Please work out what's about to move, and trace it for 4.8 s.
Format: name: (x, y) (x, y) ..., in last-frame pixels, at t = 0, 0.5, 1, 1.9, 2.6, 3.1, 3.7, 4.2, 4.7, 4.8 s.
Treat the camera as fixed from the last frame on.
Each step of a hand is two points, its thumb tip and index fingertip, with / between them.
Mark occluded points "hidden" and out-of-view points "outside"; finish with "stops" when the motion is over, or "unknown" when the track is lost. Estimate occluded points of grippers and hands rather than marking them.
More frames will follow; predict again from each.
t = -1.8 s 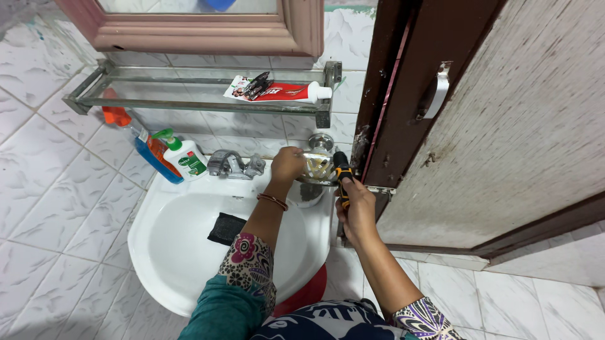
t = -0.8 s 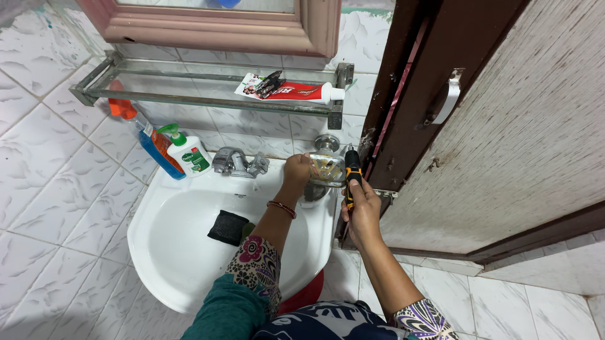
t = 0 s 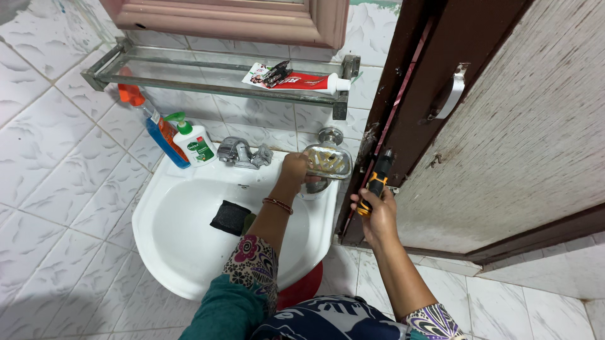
black and orange electric screwdriver: (376, 182) (365, 177) (362, 177) (345, 172) (338, 166) (338, 161) (335, 159) stops
left hand: (308, 150)/(313, 161) (309, 162)/(312, 161) (304, 157)/(304, 160) (313, 151)/(316, 153) (320, 149)/(318, 139) (325, 148)/(332, 138) (324, 146)/(331, 137) (335, 143)/(332, 143) stops
right hand: (364, 190)/(369, 185) (348, 173)/(358, 173) (346, 172)/(357, 172) (337, 180)/(347, 171) (329, 166)/(329, 169) (332, 163)/(331, 166) (329, 161)/(326, 168) (325, 172)/(343, 153) stops

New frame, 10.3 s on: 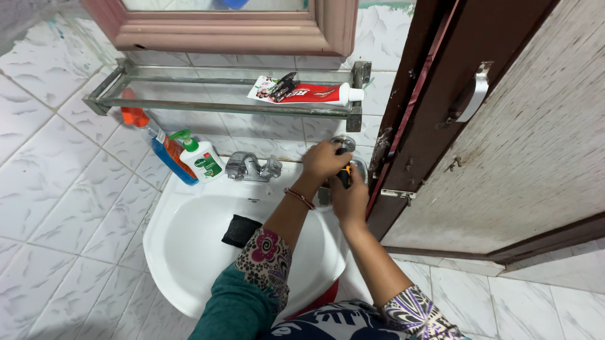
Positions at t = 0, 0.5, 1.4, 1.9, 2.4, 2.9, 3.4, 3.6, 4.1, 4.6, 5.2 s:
right hand: (333, 174)/(348, 160) (336, 184)/(354, 162) (334, 180)/(351, 162) (338, 196)/(357, 168) (328, 188)/(354, 163) (336, 182)/(353, 164) (339, 182)/(342, 185) (342, 179)/(339, 189) stops

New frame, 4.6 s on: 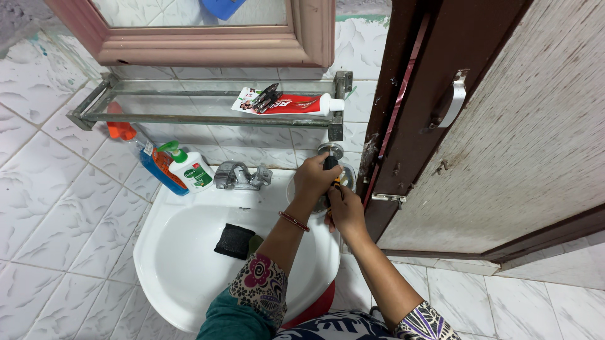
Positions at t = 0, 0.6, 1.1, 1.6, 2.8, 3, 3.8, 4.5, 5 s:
black and orange electric screwdriver: (334, 182) (333, 184) (334, 183) (333, 183) (332, 181) (333, 183) (325, 192) (298, 203) (297, 203)
left hand: (341, 169)/(326, 154) (343, 169)/(328, 153) (342, 168)/(327, 154) (341, 168)/(326, 154) (341, 168)/(327, 152) (342, 167)/(330, 150) (336, 171)/(332, 176) (302, 182)/(295, 182) (300, 183)/(293, 182)
right hand: (332, 187)/(326, 201) (334, 188)/(325, 198) (336, 187)/(326, 198) (336, 186)/(326, 198) (323, 198)/(337, 181) (322, 197)/(337, 179) (317, 211)/(334, 182) (349, 183)/(340, 187) (348, 182)/(339, 186)

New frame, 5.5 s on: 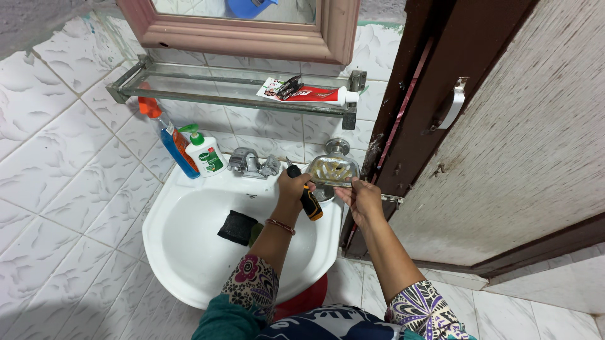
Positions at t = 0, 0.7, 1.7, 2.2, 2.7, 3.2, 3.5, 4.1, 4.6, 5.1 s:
black and orange electric screwdriver: (305, 193) (306, 199) (288, 183) (293, 198) (294, 225) (339, 227) (386, 242) (407, 235) (381, 231) (300, 70)
small metal screwdriver bit: hidden (287, 167) (297, 171) (305, 175) (337, 176) (375, 178) (397, 178) (426, 179) (407, 162) (362, 97)
left hand: (309, 173)/(303, 172) (307, 179)/(303, 178) (300, 180)/(290, 169) (304, 205)/(303, 187) (317, 214)/(317, 208) (364, 223)/(361, 218) (397, 220)/(407, 221) (422, 205)/(421, 201) (371, 196)/(382, 190) (313, 82)/(299, 71)
right hand: (355, 176)/(345, 179) (357, 184)/(345, 185) (299, 169)/(299, 166) (309, 168)/(306, 169) (318, 182)/(313, 180) (387, 169)/(384, 172) (406, 184)/(399, 177) (431, 175)/(432, 173) (418, 145)/(413, 147) (374, 93)/(367, 92)

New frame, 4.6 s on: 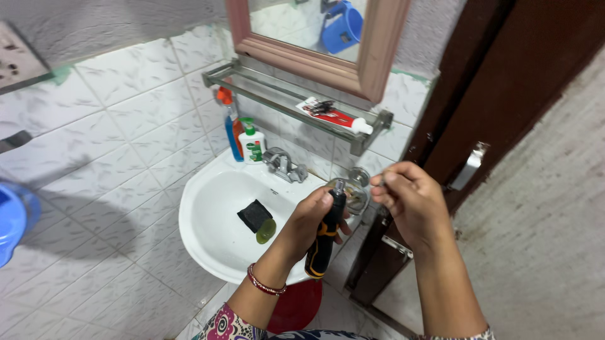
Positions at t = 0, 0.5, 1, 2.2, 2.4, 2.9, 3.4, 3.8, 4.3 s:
black and orange electric screwdriver: (327, 231) (323, 89) (303, 117) (312, 175) (312, 173) (316, 173) (322, 171) (326, 171) (322, 191)
black holder with screwdriver bits: (320, 108) (323, 102) (327, 96) (349, 161) (349, 158) (351, 160) (357, 160) stops
small metal screwdriver bit: (376, 185) (356, 120) (365, 112) (355, 152) (355, 151) (356, 154) hidden hidden hidden
left hand: (326, 197)/(344, 200) (330, 100)/(323, 90) (325, 98)/(314, 93) (343, 171)/(339, 153) (343, 169)/(336, 152) (346, 171)/(338, 154) (347, 170)/(341, 155) (351, 175)/(343, 158) (345, 161)/(343, 160)
right hand: (390, 173)/(386, 173) (366, 118)/(362, 116) (376, 108)/(372, 101) (363, 155)/(364, 145) (364, 153)/(365, 145) (368, 155)/(366, 148) (369, 155)/(365, 150) (359, 162)/(359, 155) (358, 164)/(352, 148)

